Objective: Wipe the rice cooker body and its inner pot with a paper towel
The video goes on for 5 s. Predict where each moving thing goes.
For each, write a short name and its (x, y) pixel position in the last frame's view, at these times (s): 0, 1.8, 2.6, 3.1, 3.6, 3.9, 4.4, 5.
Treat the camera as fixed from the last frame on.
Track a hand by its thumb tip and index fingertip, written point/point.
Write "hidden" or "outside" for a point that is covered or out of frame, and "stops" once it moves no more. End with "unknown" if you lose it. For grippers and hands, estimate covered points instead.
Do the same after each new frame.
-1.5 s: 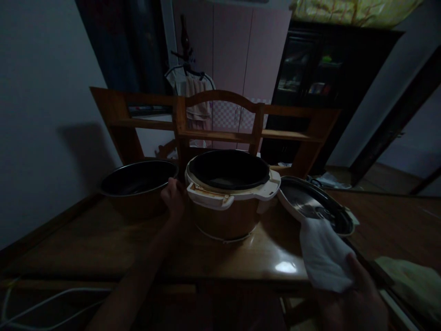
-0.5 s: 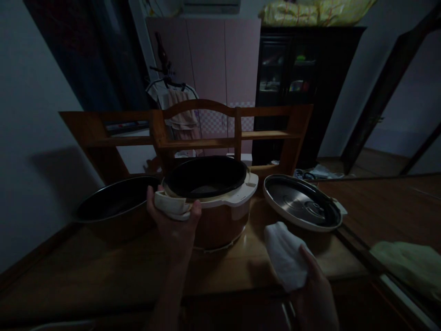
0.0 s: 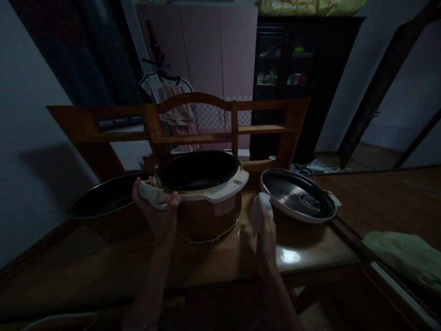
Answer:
white paper towel: (260, 212) (228, 212) (222, 213) (232, 225) (222, 208) (222, 210) (222, 214) (223, 222)
right hand: (266, 208)/(259, 204) (213, 225)/(229, 201) (213, 233)/(218, 210) (224, 244)/(232, 221) (218, 229)/(216, 205) (220, 232)/(216, 208) (221, 239)/(216, 212) (225, 248)/(218, 221)

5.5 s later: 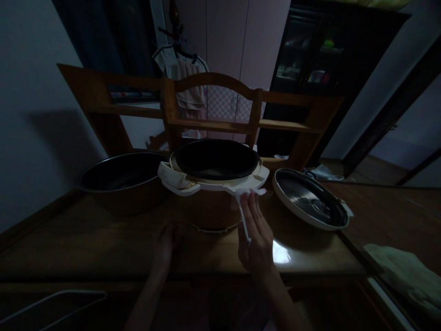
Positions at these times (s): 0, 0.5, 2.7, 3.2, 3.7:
white paper towel: (246, 201) (264, 194) (261, 204) (242, 194) (235, 193)
right hand: (245, 226)/(245, 200) (259, 209)/(262, 187) (266, 210)/(267, 190) (234, 215)/(236, 193) (230, 215)/(226, 191)

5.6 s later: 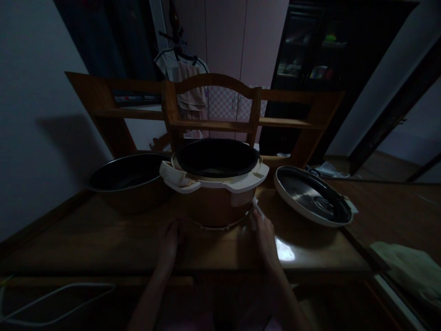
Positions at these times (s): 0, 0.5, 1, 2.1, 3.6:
white paper towel: (256, 207) (259, 222) (251, 218) (238, 236) (247, 231)
right hand: (255, 208)/(248, 204) (263, 214)/(256, 209) (250, 217)/(251, 203) (240, 234)/(234, 224) (249, 228)/(244, 217)

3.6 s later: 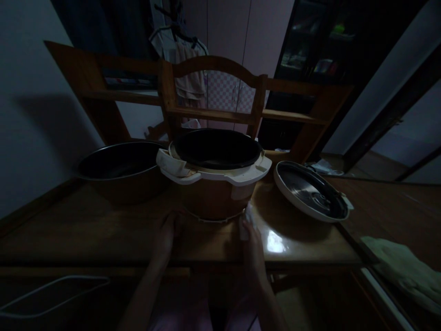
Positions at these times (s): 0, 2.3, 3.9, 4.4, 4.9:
white paper towel: (245, 224) (257, 203) (237, 225) (257, 219) hidden
right hand: (248, 221)/(243, 210) (258, 191)/(253, 199) (237, 226)/(230, 216) (256, 221)/(252, 208) unknown

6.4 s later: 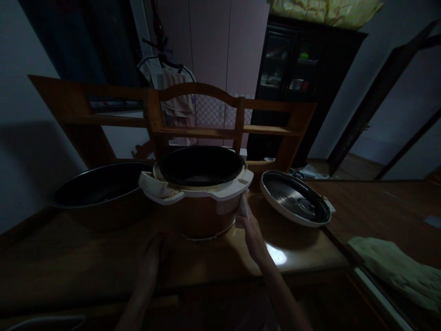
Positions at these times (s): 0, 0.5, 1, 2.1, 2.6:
white paper towel: (243, 208) (241, 209) (239, 215) (240, 210) (241, 223)
right hand: (239, 214)/(242, 190) (237, 224)/(242, 197) (236, 236)/(238, 209) (238, 230)/(238, 204) (243, 231)/(240, 209)

